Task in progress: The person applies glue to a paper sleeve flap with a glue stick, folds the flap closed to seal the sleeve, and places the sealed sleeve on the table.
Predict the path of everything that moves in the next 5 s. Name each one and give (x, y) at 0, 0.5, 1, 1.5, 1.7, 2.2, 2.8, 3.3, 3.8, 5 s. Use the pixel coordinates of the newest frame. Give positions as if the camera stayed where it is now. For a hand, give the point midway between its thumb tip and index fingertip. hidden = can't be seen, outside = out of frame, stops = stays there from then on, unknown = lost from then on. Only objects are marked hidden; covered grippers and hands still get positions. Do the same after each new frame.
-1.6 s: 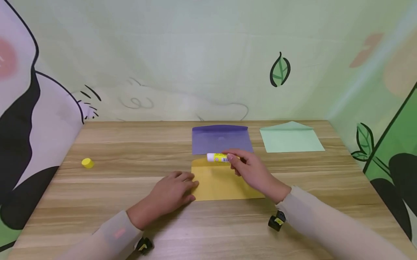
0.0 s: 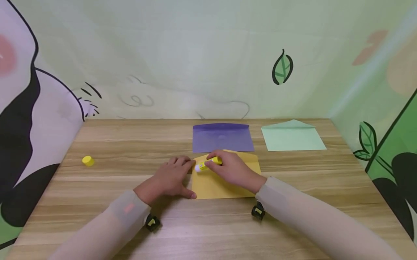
yellow and white glue stick: (208, 164) (205, 165) (216, 165) (238, 163) (246, 163) (259, 163) (266, 163) (265, 163) (256, 163) (243, 164)
right hand: (204, 158) (201, 160) (211, 160) (232, 160) (240, 160) (252, 160) (258, 159) (257, 160) (249, 160) (237, 162)

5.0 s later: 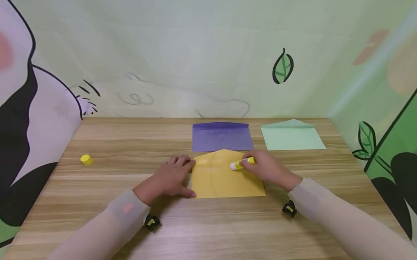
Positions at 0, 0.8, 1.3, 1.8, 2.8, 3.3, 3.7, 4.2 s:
yellow and white glue stick: (242, 163) (232, 163) (227, 163) (227, 163) (220, 163) (218, 163) (215, 164) (207, 166)
right hand: (236, 161) (227, 160) (223, 159) (222, 159) (217, 159) (214, 159) (211, 160) (204, 161)

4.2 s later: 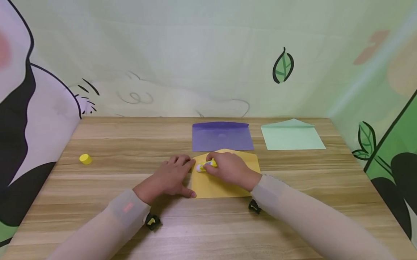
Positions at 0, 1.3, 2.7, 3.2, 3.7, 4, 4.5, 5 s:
yellow and white glue stick: (207, 165) (210, 164) (222, 164) (229, 164) (239, 162) (243, 162) (249, 161) (253, 160)
right hand: (204, 161) (208, 161) (217, 162) (224, 162) (231, 160) (235, 160) (240, 160) (244, 159)

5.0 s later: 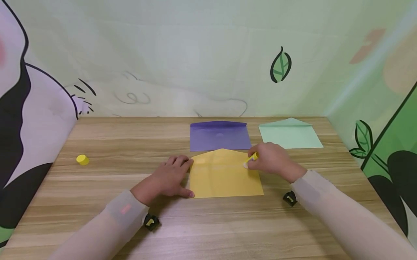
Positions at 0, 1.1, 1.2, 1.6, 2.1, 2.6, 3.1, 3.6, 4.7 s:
yellow and white glue stick: (251, 160) (257, 159) (258, 158) (261, 158) (267, 151) (266, 152) (266, 154) (268, 154) (272, 157)
right hand: (242, 159) (248, 159) (248, 159) (251, 158) (256, 151) (255, 149) (255, 151) (257, 152) (260, 153)

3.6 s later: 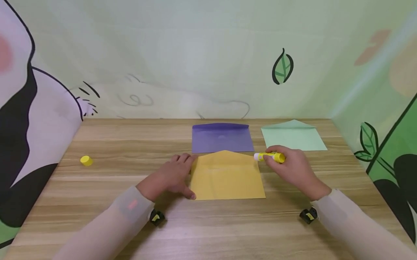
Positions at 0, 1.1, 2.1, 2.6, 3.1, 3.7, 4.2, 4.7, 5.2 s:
left hand: (195, 171) (195, 179) (199, 179) (201, 179) (202, 179) (208, 179) (210, 178) (210, 177) (217, 178)

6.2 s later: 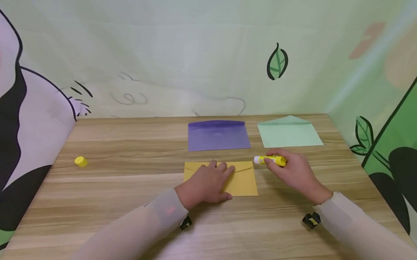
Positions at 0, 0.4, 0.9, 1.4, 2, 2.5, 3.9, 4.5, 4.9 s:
yellow paper envelope: (220, 178) (219, 178) (220, 178) (219, 178) (218, 176) (213, 177) (187, 174) (165, 170) (151, 167)
left hand: (228, 178) (231, 173) (237, 170) (241, 171) (219, 171) (199, 179) (174, 174) (155, 172) (143, 166)

